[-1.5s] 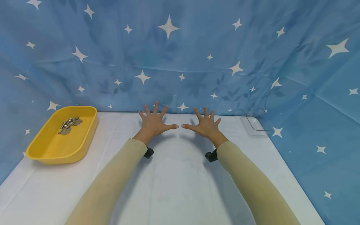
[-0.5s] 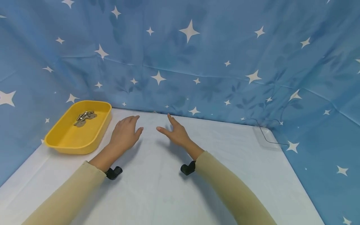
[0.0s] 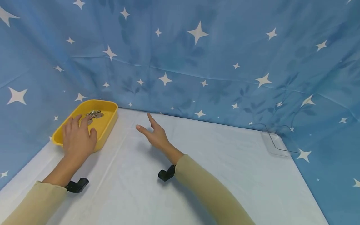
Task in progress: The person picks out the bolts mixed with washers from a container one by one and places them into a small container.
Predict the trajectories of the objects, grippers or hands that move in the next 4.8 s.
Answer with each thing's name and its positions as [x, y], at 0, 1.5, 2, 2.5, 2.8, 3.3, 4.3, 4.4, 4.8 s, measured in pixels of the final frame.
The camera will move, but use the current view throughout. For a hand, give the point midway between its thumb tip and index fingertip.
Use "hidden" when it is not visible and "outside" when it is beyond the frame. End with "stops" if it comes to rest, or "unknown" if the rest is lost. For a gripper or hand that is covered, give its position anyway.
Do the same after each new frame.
yellow plastic tray: [90, 125] [92, 129] [99, 131] [111, 130] [118, 130] [131, 130] [161, 132] [165, 132] [178, 132]
right hand: [145, 118] [111, 125] [120, 127] [132, 126] [139, 126] [152, 127] [182, 130] [186, 130] [198, 130]

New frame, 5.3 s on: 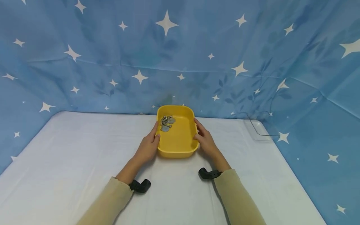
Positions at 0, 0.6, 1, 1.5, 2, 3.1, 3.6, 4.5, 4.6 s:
yellow plastic tray: [177, 131] [185, 130] stops
left hand: [160, 128] [168, 122] stops
right hand: [197, 127] [204, 127] [206, 126] [206, 118] [190, 113] [180, 122] [176, 124] [173, 125] [173, 125]

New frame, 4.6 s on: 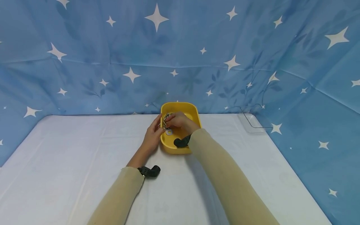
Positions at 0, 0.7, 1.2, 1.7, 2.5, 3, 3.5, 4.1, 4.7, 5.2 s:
small clear container: [254, 120] [254, 120] [254, 120] [254, 120] [254, 120] [254, 120] [254, 120] [252, 122] [244, 126] [243, 129]
small metal bolt: hidden hidden [176, 118] [194, 113] [233, 111] [247, 114] [248, 118] [246, 123] [240, 129] [237, 128]
right hand: [168, 124] [168, 123] [178, 119] [195, 112] [234, 110] [249, 113] [250, 118] [247, 122] [242, 130] [239, 128]

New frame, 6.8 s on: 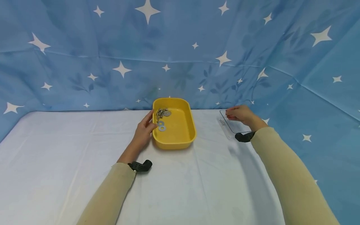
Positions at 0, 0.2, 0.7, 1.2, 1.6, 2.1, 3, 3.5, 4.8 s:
right hand: [229, 112] [228, 106] [211, 102] [191, 103] [180, 108] [169, 110] [160, 113] [160, 112] [163, 112]

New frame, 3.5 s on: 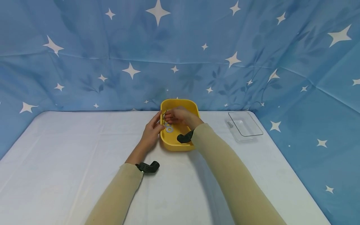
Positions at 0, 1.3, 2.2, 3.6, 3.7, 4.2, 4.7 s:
small metal bolt: hidden hidden hidden [168, 112] [170, 113] [184, 108] [199, 108]
right hand: [168, 113] [170, 113] [168, 111] [170, 113] [172, 112] [185, 108] [200, 107]

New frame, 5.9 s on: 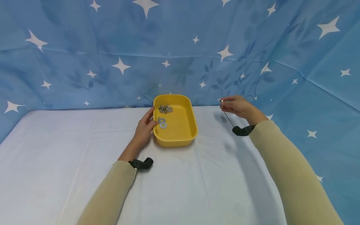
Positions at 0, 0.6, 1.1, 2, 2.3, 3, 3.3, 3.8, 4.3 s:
small metal bolt: [221, 102] [229, 108] [229, 111] [227, 115] [227, 114] [224, 116] stops
right hand: [224, 102] [231, 108] [231, 111] [230, 114] [230, 114] [231, 114] [231, 108] [218, 99] [198, 99]

